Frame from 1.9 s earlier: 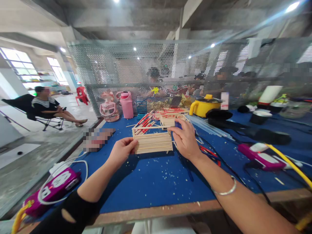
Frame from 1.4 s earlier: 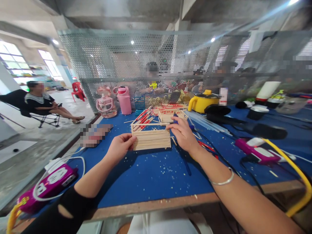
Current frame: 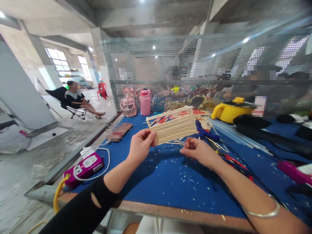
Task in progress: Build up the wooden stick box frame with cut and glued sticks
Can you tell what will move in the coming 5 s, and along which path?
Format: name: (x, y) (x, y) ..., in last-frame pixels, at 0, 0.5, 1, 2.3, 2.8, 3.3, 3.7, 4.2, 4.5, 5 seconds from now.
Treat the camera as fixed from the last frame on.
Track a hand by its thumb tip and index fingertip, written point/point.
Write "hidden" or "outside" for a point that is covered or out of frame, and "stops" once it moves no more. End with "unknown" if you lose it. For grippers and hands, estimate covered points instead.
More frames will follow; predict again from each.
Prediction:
wooden stick box frame: (172, 127) (187, 130) (186, 127) (186, 140) (185, 141) stops
left hand: (157, 131)/(156, 133) (171, 146)/(170, 147) (170, 141)/(168, 147) (175, 132)/(177, 127) (174, 133)/(177, 131) stops
right hand: (179, 150)/(187, 148) (188, 165)/(185, 158) (199, 142)/(194, 147) (189, 141)/(193, 156) (189, 143)/(195, 158) (189, 144)/(196, 159) (188, 144)/(194, 159) stops

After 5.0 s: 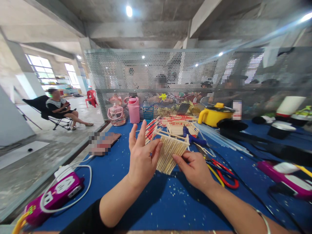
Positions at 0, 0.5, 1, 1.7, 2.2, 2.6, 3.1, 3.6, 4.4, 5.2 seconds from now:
wooden stick box frame: (170, 151) (170, 152) (167, 156) (165, 157) (165, 157) (165, 157) (164, 155) (164, 155) (161, 153) (157, 160)
left hand: (158, 144)/(161, 141) (158, 144)/(162, 141) (154, 140)/(155, 133) (160, 144)/(150, 129) (161, 144)/(152, 128) (162, 144)/(152, 127) (162, 144)/(153, 126) (162, 145)/(153, 126) (160, 143)/(151, 126) (147, 144)/(147, 148)
right hand: (173, 154)/(180, 170) (173, 155)/(180, 171) (173, 151)/(177, 163) (172, 155)/(173, 163) (172, 155)/(173, 164) (172, 156)/(174, 165) (169, 156)/(173, 172) (169, 156)/(173, 172) (167, 155)/(172, 165) (167, 158)/(169, 168)

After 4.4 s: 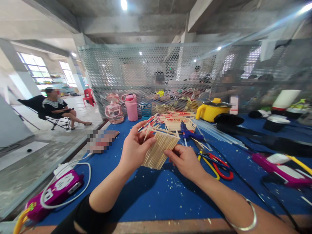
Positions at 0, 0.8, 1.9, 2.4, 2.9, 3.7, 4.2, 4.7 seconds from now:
wooden stick box frame: (158, 148) (155, 155) (152, 152) (152, 152) (152, 152) (157, 163) (158, 168) hidden
long thin wooden stick: hidden hidden hidden hidden hidden (161, 149) (167, 151) (166, 140)
left hand: (157, 138)/(148, 122) (145, 140)/(145, 144) (164, 150)/(156, 132) (196, 187)/(184, 137) (178, 166)/(176, 140) (141, 158)/(135, 149) (144, 167)/(136, 144) unknown
right hand: (165, 150)/(169, 160) (165, 153)/(167, 163) (167, 155)/(168, 155) (173, 152)/(168, 154) (176, 152)/(169, 155) (189, 161)/(180, 160) (184, 160)/(187, 158) (183, 147)/(185, 151)

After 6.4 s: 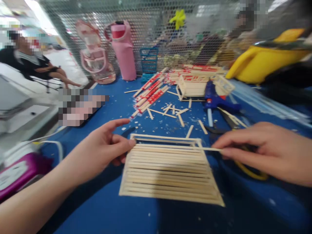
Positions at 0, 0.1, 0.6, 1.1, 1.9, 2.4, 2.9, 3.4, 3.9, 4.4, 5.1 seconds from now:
wooden stick box frame: (168, 170) (165, 171) (163, 170) (165, 170) (167, 168) (167, 169) (151, 162) (149, 160) stops
long thin wooden stick: (178, 148) (175, 148) (167, 135) (181, 106) (176, 112) (174, 109) (190, 119) (192, 127) stops
right hand: (218, 150)/(216, 154) (219, 155)/(218, 160) (215, 150)/(213, 155) (211, 135)/(212, 141) (209, 140)/(208, 148) (209, 137)/(207, 144) (213, 134)/(206, 126) (202, 158)/(193, 146) (204, 141)/(202, 154) (205, 146)/(199, 135) (254, 120)/(244, 136)

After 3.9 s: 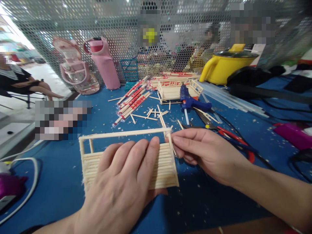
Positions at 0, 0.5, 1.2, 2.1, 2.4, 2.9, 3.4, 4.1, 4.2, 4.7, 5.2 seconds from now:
wooden stick box frame: (129, 162) (129, 162) (129, 162) (128, 162) (128, 162) (129, 162) (133, 165) (122, 160) (122, 161) (120, 161) (119, 162)
left hand: (161, 180)/(157, 141) (160, 180)/(158, 140) (161, 182)/(156, 140) (162, 182)/(157, 141) (163, 181)/(155, 142) (164, 183)/(156, 142) (123, 158)/(127, 141) (147, 154)/(152, 146) (148, 153)/(151, 145) (150, 153)/(153, 142) (149, 156)/(151, 148)
right hand: (171, 136)/(172, 148) (174, 141)/(170, 132) (200, 113)/(197, 127) (184, 149)/(175, 152) (169, 171)/(177, 164) (168, 169)/(175, 163) (169, 164)/(172, 160) (167, 162)/(170, 158) (167, 162)/(169, 158) (202, 103)/(198, 104) (256, 43)/(250, 39)

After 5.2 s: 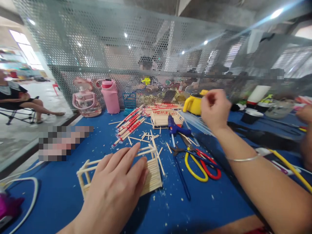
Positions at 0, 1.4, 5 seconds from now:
blue hot glue gun: (175, 128) (208, 165) (202, 162)
right hand: (204, 100)/(201, 97) (205, 179)/(201, 171) (202, 174)/(194, 166)

